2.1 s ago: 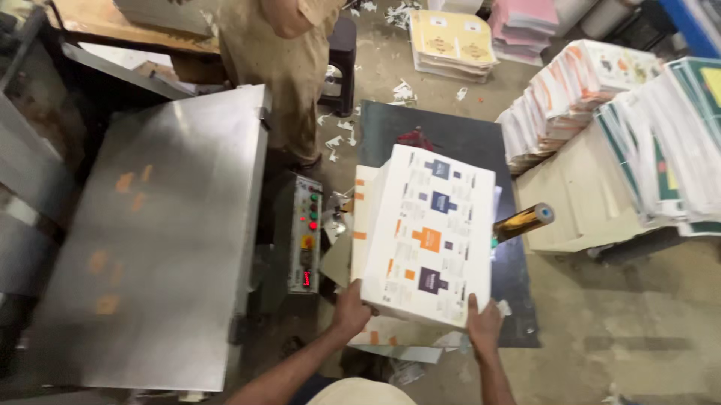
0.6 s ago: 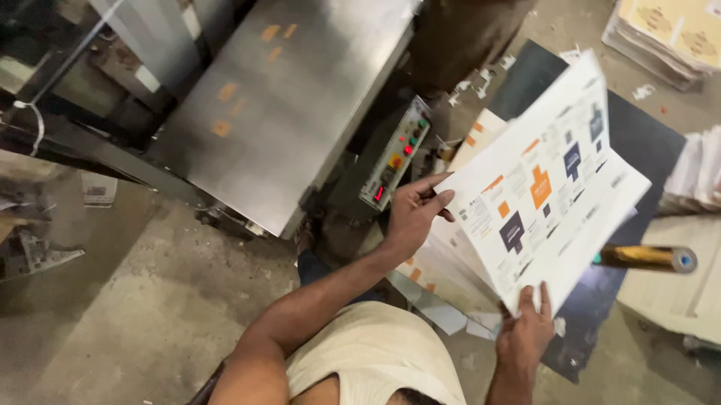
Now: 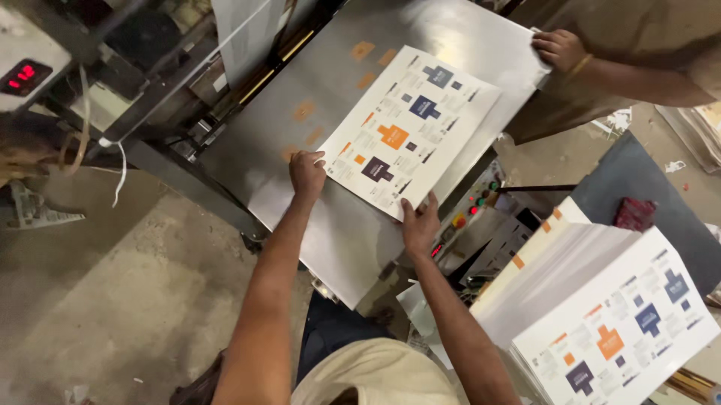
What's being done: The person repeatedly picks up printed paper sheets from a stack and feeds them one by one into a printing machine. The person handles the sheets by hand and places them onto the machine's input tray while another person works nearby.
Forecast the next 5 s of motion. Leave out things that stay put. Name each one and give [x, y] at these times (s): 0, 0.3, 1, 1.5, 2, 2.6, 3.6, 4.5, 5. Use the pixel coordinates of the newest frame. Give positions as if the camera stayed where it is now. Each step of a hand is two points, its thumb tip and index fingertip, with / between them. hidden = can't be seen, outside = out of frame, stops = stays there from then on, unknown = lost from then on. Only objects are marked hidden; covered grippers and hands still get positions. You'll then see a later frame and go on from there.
printed paper sheet: [406, 127] [388, 112] [385, 115] [388, 112] [376, 116] [352, 99] stops
printed paper sheet: [623, 331] [623, 331] [623, 331] [623, 331] [623, 331] [623, 331] [623, 331] [667, 335] [545, 201]
left hand: [322, 161]/[323, 152] [302, 147]/[301, 138] [296, 141]/[295, 132] [296, 135]/[295, 127] [287, 136]/[288, 131] [284, 158]/[289, 128] [311, 215]/[315, 203] [580, 348]/[577, 315] [416, 225]/[417, 189]
right hand: [406, 200]/[431, 188] [384, 190]/[400, 178] [381, 195]/[389, 185] [378, 195]/[386, 183] [430, 192]/[438, 183] [456, 196]/[483, 183] [465, 328]/[478, 302] [597, 404]/outside [513, 315]/[528, 297]

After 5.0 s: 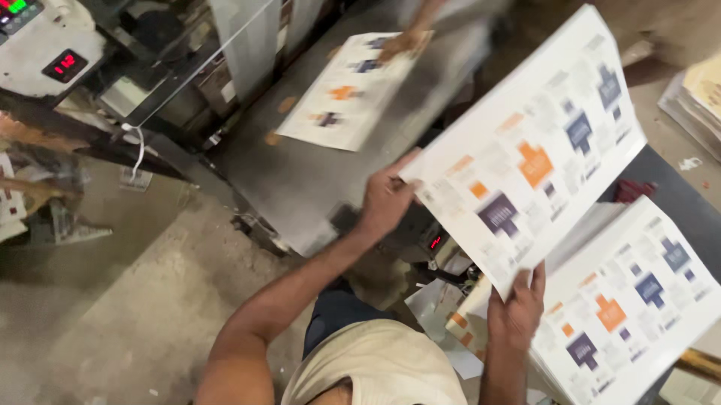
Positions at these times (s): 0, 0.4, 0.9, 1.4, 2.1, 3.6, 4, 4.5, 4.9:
printed paper sheet: [541, 158] [414, 96] [383, 58] hidden hidden hidden hidden hidden hidden
printed paper sheet: [626, 306] [626, 306] [626, 306] [652, 289] [651, 288] [400, 22] stops
printed paper sheet: hidden hidden hidden hidden hidden [628, 288] [628, 288] [636, 281] [628, 252]
left hand: [419, 185]/[418, 152] [339, 132]/[341, 121] [287, 113]/[281, 104] [481, 211]/[487, 199] [573, 293]/[575, 280] [297, 103]/[296, 96] [443, 180]/[449, 173] [541, 291]/[539, 267] [546, 246]/[556, 223]
right hand: [518, 273]/[533, 257] [414, 169]/[433, 166] [387, 140]/[392, 119] [612, 317]/[651, 310] [614, 385]/outside [422, 142]/[429, 133] [589, 312]/[625, 316] [574, 342]/[604, 350] [570, 338]/[577, 325]

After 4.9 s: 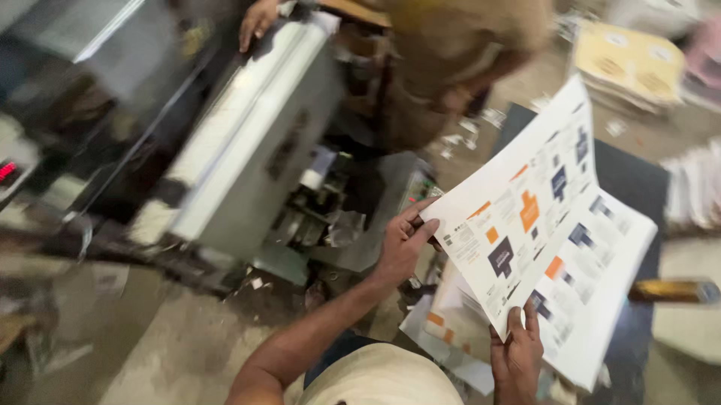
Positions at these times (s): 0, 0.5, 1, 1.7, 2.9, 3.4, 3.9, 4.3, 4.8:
printed paper sheet: [524, 208] [329, 124] [305, 133] hidden [237, 131] [237, 131] hidden hidden hidden
printed paper sheet: [580, 270] [580, 270] [580, 270] [565, 250] [407, 141] [303, 113] [292, 61] stops
printed paper sheet: hidden hidden hidden hidden [564, 257] [564, 257] [564, 257] [537, 217] [511, 201]
left hand: [436, 223]/[439, 199] [273, 186]/[272, 174] [254, 188]/[253, 180] [341, 192]/[345, 176] [320, 191]/[317, 173] [270, 186]/[268, 174] [238, 158]/[238, 157] [395, 181]/[394, 170] [453, 230]/[453, 220]
right hand: [516, 310]/[526, 296] [350, 195]/[368, 179] [324, 191]/[336, 182] [514, 282]/[547, 279] [430, 236]/[447, 220] [342, 189]/[357, 181] [358, 176]/[365, 160] [527, 259]/[553, 250] [521, 282]/[551, 278]

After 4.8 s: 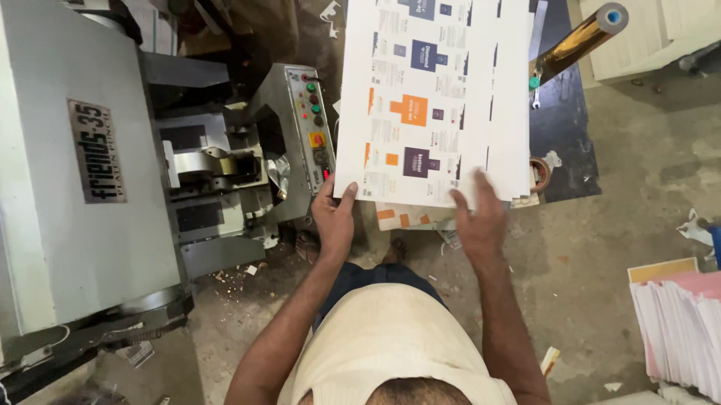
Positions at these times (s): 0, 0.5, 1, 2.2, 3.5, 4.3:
printed paper sheet: [415, 90] [342, 87] [202, 125] hidden [58, 174] hidden
printed paper sheet: hidden [469, 118] [469, 118] [462, 116] [142, 121] [103, 152]
left hand: [354, 185]/[350, 171] [216, 228]/[192, 195] [159, 222]/[148, 212] [275, 195]/[262, 183] [141, 226]/[126, 216] [123, 237]/[111, 234]
right hand: [453, 193]/[481, 172] [393, 202]/[394, 175] [229, 197]/[243, 171] [467, 195]/[497, 179] [207, 199]/[214, 168] [171, 201]/[182, 184]

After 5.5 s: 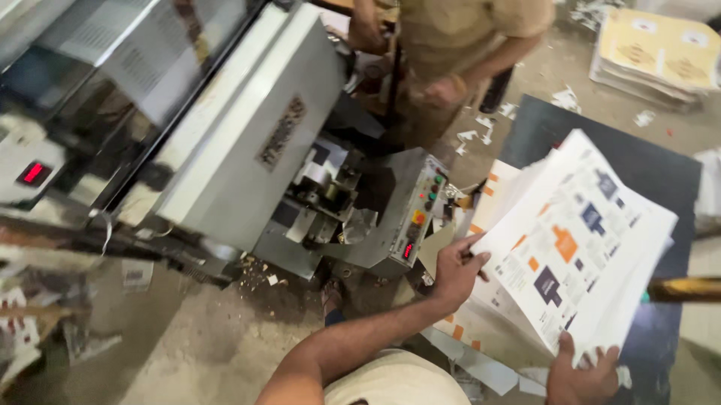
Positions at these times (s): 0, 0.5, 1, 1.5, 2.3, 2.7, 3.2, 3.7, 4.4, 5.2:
printed paper sheet: [563, 239] [405, 131] [344, 148] [298, 149] [298, 149] [298, 149] [298, 149] [298, 149] hidden hidden
printed paper sheet: hidden [584, 261] [584, 261] [584, 261] [561, 225] [551, 221] [377, 125] [329, 144] hidden hidden
printed paper sheet: hidden hidden hidden hidden hidden hidden [572, 257] [572, 257] [572, 257] [548, 241]
left hand: [489, 254]/[489, 234] [291, 179]/[284, 160] [271, 179]/[270, 169] [218, 155]/[213, 149] [477, 253]/[466, 243] [471, 226]/[473, 212] [289, 184]/[286, 170] [269, 187]/[269, 178] [279, 154]/[281, 148] [475, 250]/[477, 231]
right hand: [568, 337]/[609, 345] [395, 216]/[413, 196] [343, 187]/[355, 180] [284, 218]/[271, 189] [546, 309]/[584, 308] [560, 323]/[588, 324] [382, 207]/[398, 191] [338, 195]/[351, 189] [462, 224]/[488, 210] [561, 329]/[576, 337]

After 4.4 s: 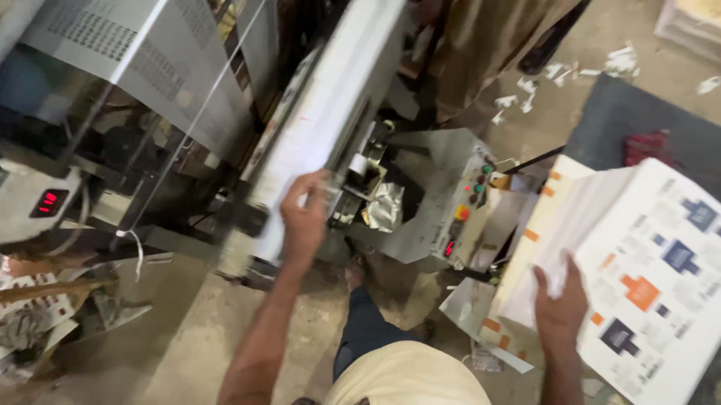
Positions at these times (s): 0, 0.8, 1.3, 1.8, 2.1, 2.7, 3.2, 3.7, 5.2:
printed paper sheet: [651, 281] [615, 270] [451, 147] [364, 141] [356, 139] hidden hidden hidden hidden
printed paper sheet: hidden hidden [627, 287] [627, 287] [627, 287] [630, 271] [633, 279] [574, 231] [283, 93]
left hand: [320, 186]/[322, 178] [556, 310]/[557, 284] [333, 216]/[325, 192] [295, 190]/[293, 179] [282, 189]/[280, 183] [372, 210]/[374, 204] [542, 314]/[538, 286] [479, 262]/[480, 228] [264, 166]/[267, 156]
right hand: [536, 270]/[568, 255] [637, 386]/[648, 389] [463, 262]/[481, 242] [371, 203]/[387, 193] [363, 195]/[374, 189] [569, 296]/[602, 293] [589, 358]/[620, 359] [564, 339]/[581, 317] [464, 213]/[476, 192]

